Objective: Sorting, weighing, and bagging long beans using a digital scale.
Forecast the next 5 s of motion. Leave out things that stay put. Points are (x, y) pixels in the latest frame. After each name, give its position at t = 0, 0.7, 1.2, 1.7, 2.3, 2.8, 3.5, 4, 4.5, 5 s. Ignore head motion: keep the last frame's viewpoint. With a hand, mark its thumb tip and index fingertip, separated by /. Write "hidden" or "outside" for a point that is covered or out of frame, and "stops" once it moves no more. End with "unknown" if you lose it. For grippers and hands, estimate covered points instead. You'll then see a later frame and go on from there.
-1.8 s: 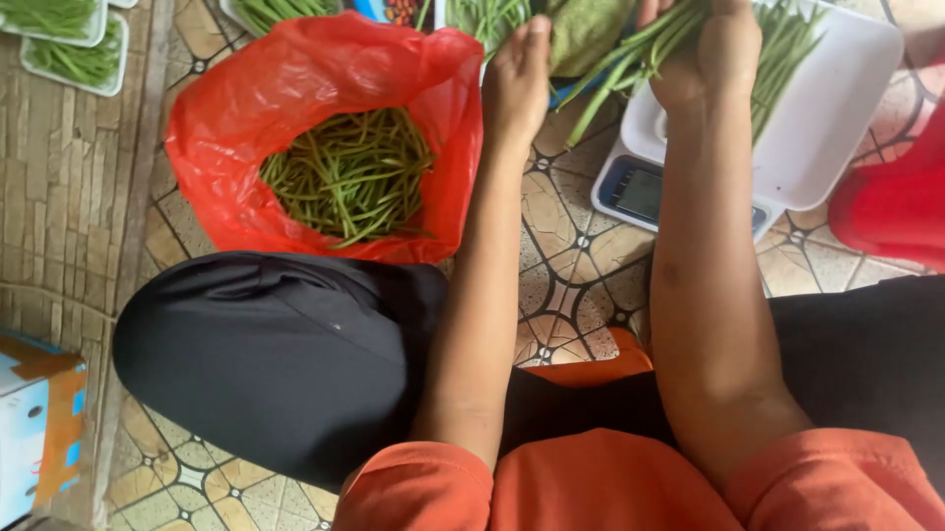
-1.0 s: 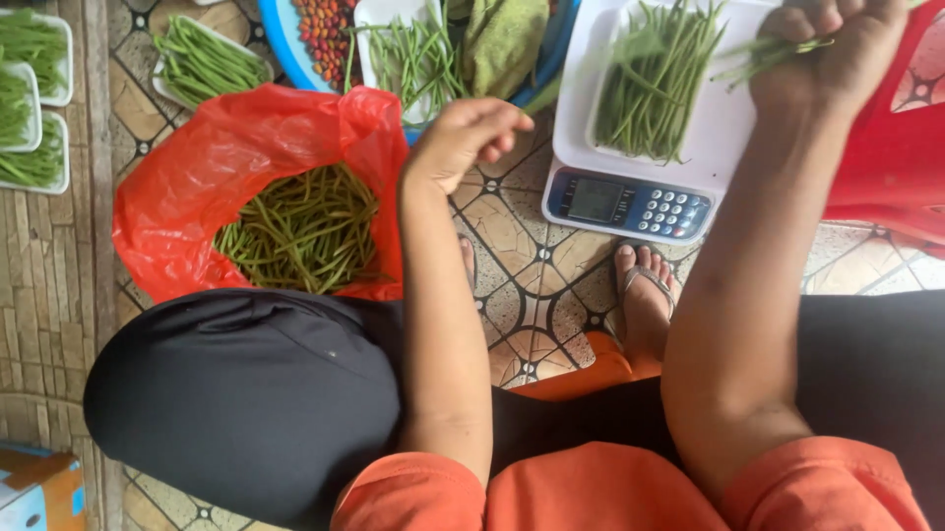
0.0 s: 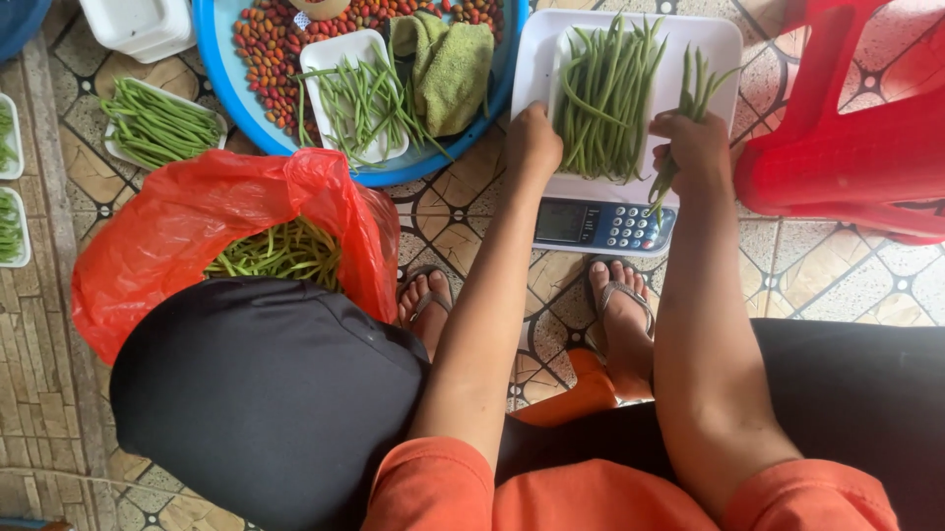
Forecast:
small bunch of green beans: (687, 125) (581, 12) outside (487, 4) (450, 97) (446, 106) (446, 105) (456, 106) (604, 56) (680, 67)
foam tray full of green beans: (605, 100) (485, 3) outside (417, 1) stops
white foam tray: (354, 97) (354, 97) (354, 97) (354, 97) (354, 97) (369, 101) (352, 100) (315, 86) (542, 64) (607, 99)
large handful of green beans: (362, 103) (362, 103) (362, 103) (362, 103) (362, 103) (362, 103) (371, 102) (365, 88) (376, 85) (376, 85)
left hand: (542, 132)/(554, 128) (436, 34)/(439, 7) (385, 3)/outside (327, 52)/(303, 46) (312, 122)/(307, 118) (342, 136)/(338, 128) (336, 116)/(342, 110) (293, 66)/(302, 68) (502, 87)/(501, 85) (515, 95)/(547, 79)
right hand: (653, 128)/(657, 122) outside (469, 11)/(475, 9) (445, 49)/(458, 39) (441, 105)/(449, 118) (439, 114)/(442, 118) (434, 113)/(442, 108) (454, 117)/(452, 121) (597, 30)/(578, 10) (695, 9)/(694, 5)

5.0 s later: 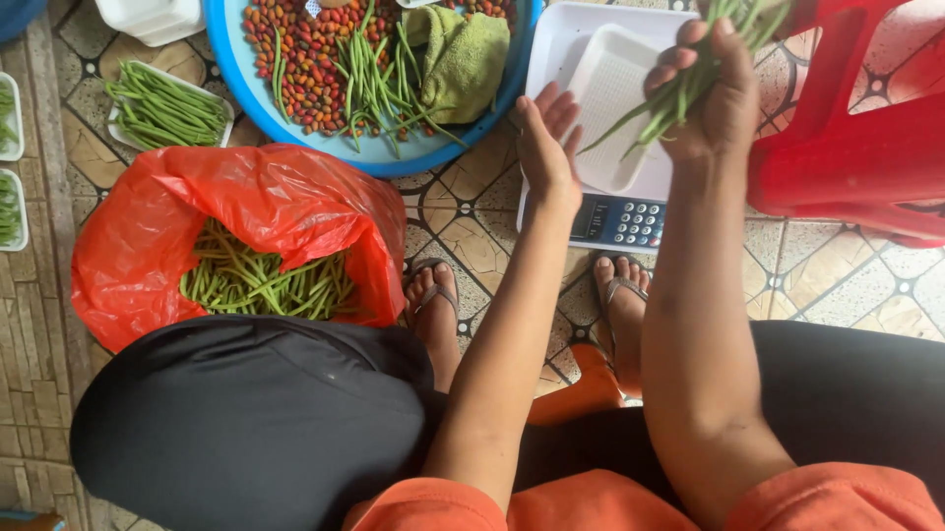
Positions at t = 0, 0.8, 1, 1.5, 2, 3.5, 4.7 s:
small bunch of green beans: (694, 77) (650, 94) (632, 100) (644, 109) (628, 103) stops
white foam tray: (616, 106) (611, 114) (635, 107) (642, 112) (634, 105) stops
large handful of green beans: (376, 81) (376, 81) (376, 81) (376, 81) (376, 81) (351, 68) (415, 103)
left hand: (523, 99)/(555, 84) (562, 139)/(551, 131) (568, 154)/(563, 144) (597, 130)/(587, 129) (584, 122)/(578, 125) (355, 57)/(340, 58) (409, 59)/(412, 69)
right hand: (712, 18)/(710, 14) (631, 101)/(629, 85) (626, 105)/(623, 103) (639, 117)/(645, 114) (657, 106)/(658, 82) (488, 83)/(473, 80) (453, 150)/(465, 132)

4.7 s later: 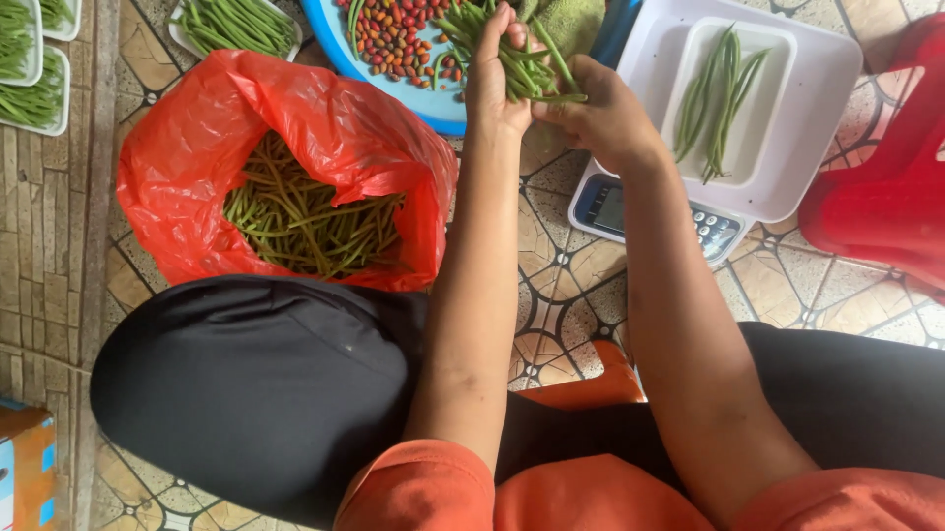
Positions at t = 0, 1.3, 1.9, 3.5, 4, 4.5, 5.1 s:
large handful of green beans: (505, 52) (525, 73) (594, 56) (622, 61) (612, 36) (590, 59) (597, 55)
left hand: (509, 4)/(508, 16) (565, 45)/(568, 56) (553, 28)/(575, 20) outside/(453, 6) unknown
right hand: (536, 109)/(553, 92) (613, 48)/(599, 38) (576, 60)/(567, 57) (599, 56)/(589, 47) (599, 15)/(603, 22) (567, 51)/(570, 51) (578, 50)/(580, 47)

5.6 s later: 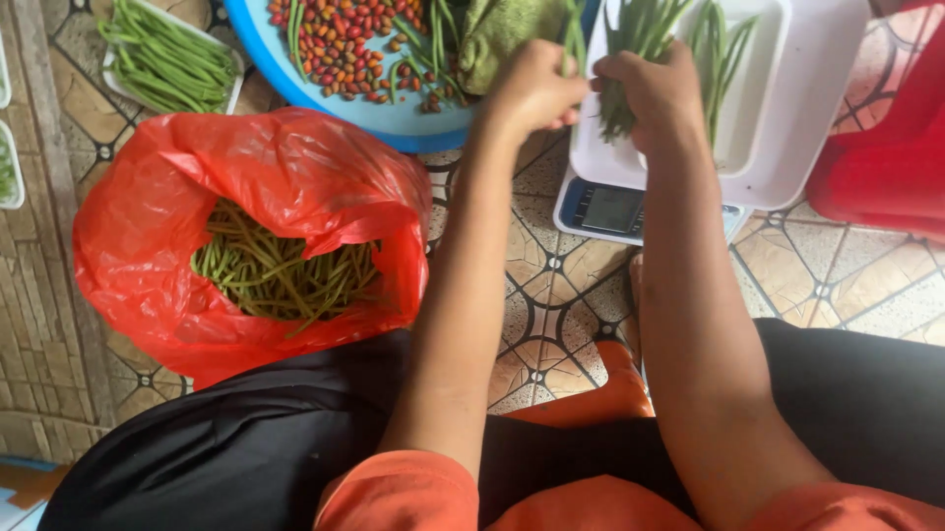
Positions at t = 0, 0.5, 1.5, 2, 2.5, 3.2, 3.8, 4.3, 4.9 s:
large handful of green beans: (632, 62) (700, 87) (698, 92) (701, 82) (709, 88) stops
bunch of short green beans: hidden hidden hidden hidden hidden (442, 33) (483, 53) (492, 85) (503, 117)
left hand: (578, 89)/(579, 97) (680, 99)/(665, 109) (695, 88)/(666, 102) (690, 154)/(661, 137) (664, 109)/(635, 137) (461, 19)/(438, 32) (499, 63)/(505, 63) (502, 90)/(526, 87) (511, 118)/(513, 76)
right hand: (602, 64)/(629, 53) (700, 96)/(715, 90) (728, 110)/(728, 108) (701, 138)/(720, 152) (725, 87)/(751, 100) (542, 101)/(557, 113) (530, 41)/(516, 44) (554, 33)/(530, 37) (511, 94)/(482, 99)

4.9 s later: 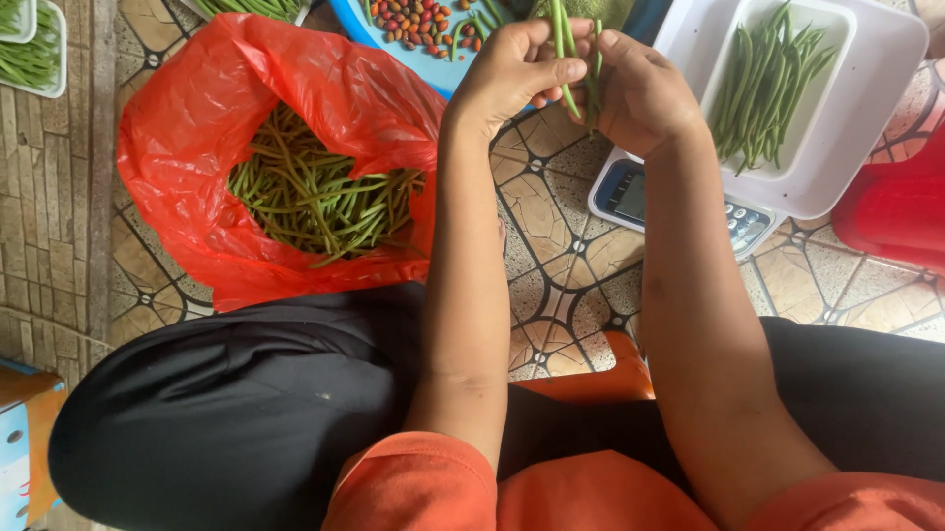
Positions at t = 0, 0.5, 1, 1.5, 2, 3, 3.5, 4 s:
bunch of short green beans: (579, 66) (579, 64) (592, 79) (594, 70) (591, 62) (603, 81) (600, 78) (599, 69)
left hand: (587, 69)/(595, 29) (560, 46)/(564, 23) (468, 33)/(458, 39) (503, 48)/(486, 49) (549, 37)/(544, 43) (505, 12)/(491, 12) (551, 43)/(540, 44) outside
right hand: (598, 38)/(563, 43) (593, 51)/(557, 40) (569, 79)/(571, 80) (572, 72)/(572, 81) (588, 22)/(565, 24) (581, 75)/(578, 81) (598, 46)/(578, 38) (626, 24)/(601, 20)

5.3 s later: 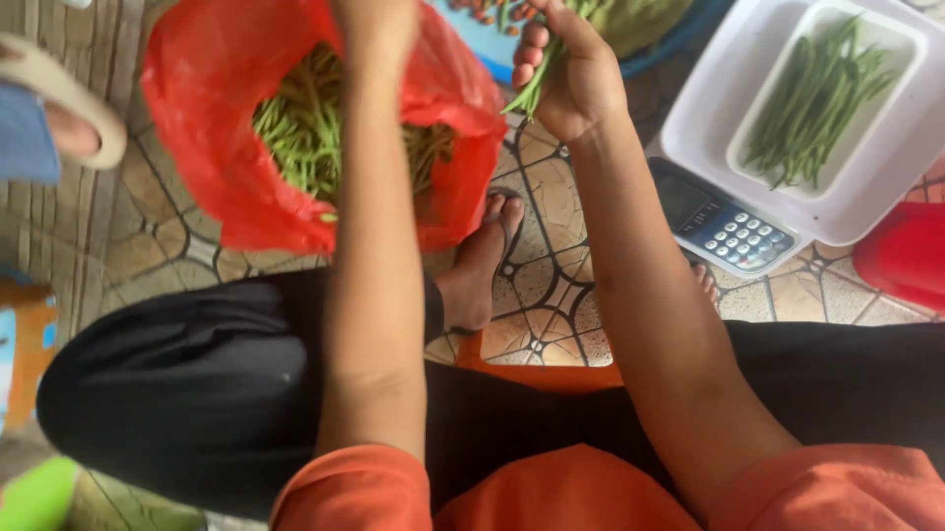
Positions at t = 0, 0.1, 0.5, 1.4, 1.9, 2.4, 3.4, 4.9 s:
bunch of short green beans: (546, 62) (490, 97) (468, 136) (524, 104) (504, 102) (472, 114) (473, 129) (447, 141)
red plastic bag of beans: (313, 118) (334, 133) (337, 169) (360, 153) (361, 166) (330, 181) (342, 173) (342, 173)
few green beans: hidden hidden hidden hidden (391, 107) (409, 141) (378, 122) hidden
right hand: (546, 8)/(541, 16) (480, 34)/(485, 49) (431, 124)/(429, 121) (514, 100)/(501, 77) (485, 89)/(477, 78) (435, 93)/(447, 113) (440, 94)/(435, 95) (406, 90)/(410, 90)

